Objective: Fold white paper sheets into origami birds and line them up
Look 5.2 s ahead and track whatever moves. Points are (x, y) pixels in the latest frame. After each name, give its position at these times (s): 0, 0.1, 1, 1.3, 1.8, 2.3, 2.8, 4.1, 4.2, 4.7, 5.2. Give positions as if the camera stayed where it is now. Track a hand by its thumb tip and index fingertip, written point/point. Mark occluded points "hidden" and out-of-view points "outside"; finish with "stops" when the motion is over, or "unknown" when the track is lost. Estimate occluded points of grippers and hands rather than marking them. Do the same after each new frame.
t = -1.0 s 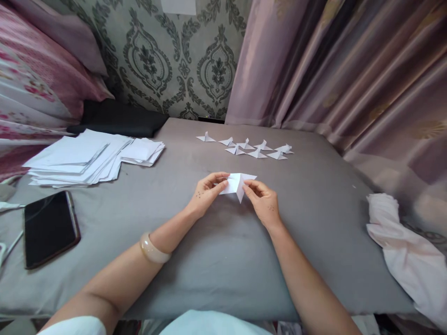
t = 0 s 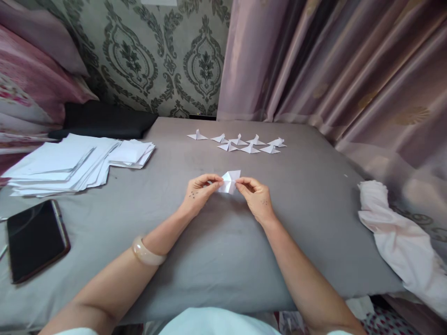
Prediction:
white folded paper bird: (229, 181) (229, 183) (229, 193) (229, 194) (229, 195) (225, 182) (231, 188) stops
left hand: (222, 183)/(221, 181) (222, 181)/(221, 181) (229, 191)/(228, 191) (228, 189)/(225, 190) (229, 190)/(228, 182) (225, 183)/(217, 181) (232, 194)/(228, 190) (230, 193)/(227, 193) (230, 192)/(227, 192) (224, 191)/(223, 189) (222, 190)/(224, 191)
right hand: (236, 184)/(236, 182) (235, 184)/(235, 179) (233, 190)/(229, 190) (234, 190)/(231, 190) (232, 190)/(232, 190) (225, 191)/(227, 183) (232, 187)/(231, 188) (229, 194)/(229, 190) (228, 193)/(229, 191) (230, 189)/(230, 188) (234, 190)/(232, 191)

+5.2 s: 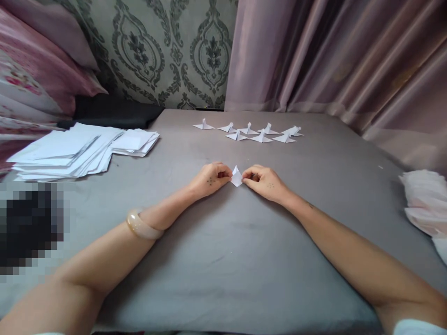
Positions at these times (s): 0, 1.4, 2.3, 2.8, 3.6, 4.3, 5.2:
white folded paper bird: (237, 177) (240, 172) (238, 169) (237, 168) (237, 168) (240, 168) (236, 182)
left hand: (231, 179)/(233, 181) (240, 174)/(234, 175) (240, 171)/(239, 173) (240, 167)/(241, 169) (241, 168)/(242, 172) (239, 167)/(237, 171) (234, 184)/(233, 184)
right hand: (244, 180)/(242, 181) (243, 177)/(245, 167) (242, 173)/(246, 173) (242, 168)/(242, 172) (241, 170)/(246, 171) (244, 169)/(244, 171) (244, 187)/(240, 186)

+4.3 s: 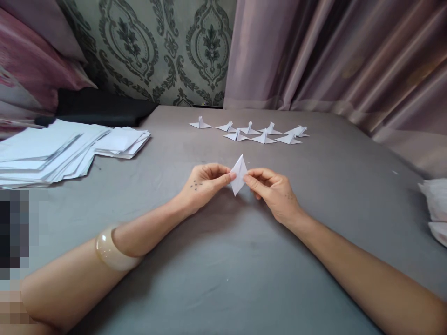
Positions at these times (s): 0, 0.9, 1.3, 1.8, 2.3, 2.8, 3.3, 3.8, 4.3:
white folded paper bird: (239, 175) (235, 190) stops
left hand: (239, 175)/(235, 179) (232, 193)/(231, 192) (229, 185)/(228, 191) (230, 186)/(226, 192) (231, 187)/(225, 191) (230, 187)/(225, 191) (223, 195)/(229, 198) (222, 194)/(231, 197) (226, 201)/(228, 201)
right hand: (245, 176)/(244, 178) (244, 196)/(239, 195) (241, 188)/(241, 192) (242, 186)/(243, 192) (240, 186)/(243, 192) (240, 186)/(244, 192) (245, 193)/(235, 193) (249, 198)/(237, 197) (251, 197)/(239, 194)

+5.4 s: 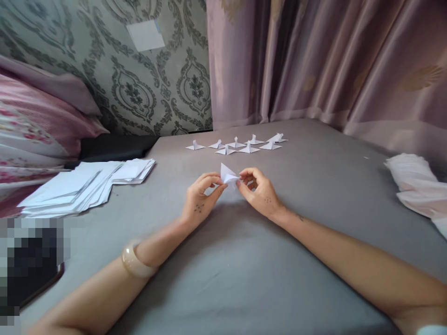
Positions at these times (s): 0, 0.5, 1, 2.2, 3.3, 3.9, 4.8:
white folded paper bird: (229, 177) (230, 181) (228, 185) (228, 182) (227, 182) (223, 186) (222, 182)
right hand: (237, 184)/(240, 178) (236, 181)/(234, 183) (233, 182)/(230, 184) (229, 184)/(233, 180) (227, 185)/(229, 179) (224, 189)/(229, 198) (221, 193)/(226, 201)

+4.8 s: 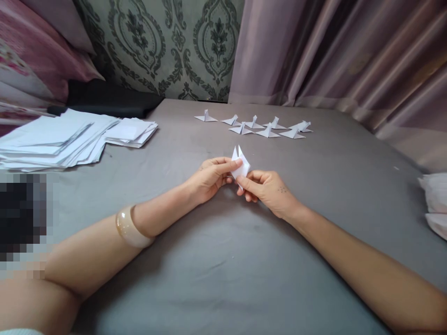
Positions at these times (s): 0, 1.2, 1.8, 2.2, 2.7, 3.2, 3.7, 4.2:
left hand: (244, 163)/(242, 169) (246, 166)/(240, 169) (247, 168)/(243, 170) (248, 174)/(247, 173) (249, 172)/(248, 167) (245, 164)/(244, 162) (241, 160)/(242, 160) (241, 164)/(246, 165)
right hand: (237, 177)/(239, 188) (249, 168)/(248, 171) (248, 172)/(247, 174) (247, 176)/(249, 180) (247, 177)/(253, 185) (251, 167)/(252, 163) (240, 160)/(242, 160) (242, 158)/(244, 165)

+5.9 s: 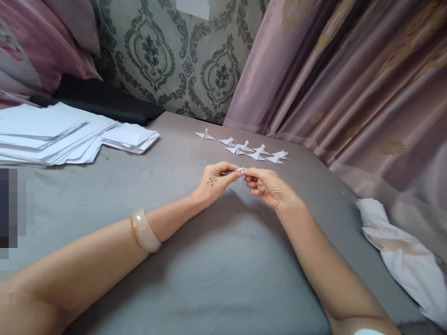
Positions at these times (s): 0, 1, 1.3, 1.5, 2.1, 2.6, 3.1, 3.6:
white folded paper bird: (241, 171) (233, 171) (231, 168) (234, 169) (235, 171) (237, 171) (241, 165) (237, 168)
left hand: (245, 174)/(242, 173) (239, 168)/(235, 170) (236, 164)/(232, 163) (238, 168)/(234, 163) (237, 171)/(234, 169) (237, 173)/(233, 172) (239, 175)/(240, 169) (240, 174)/(236, 170)
right hand: (242, 171)/(245, 174) (245, 171)/(250, 175) (234, 174)/(234, 170) (239, 171)/(239, 171) (239, 173)/(241, 172) (244, 171)/(243, 169) (239, 171)/(239, 169) (240, 174)/(238, 173)

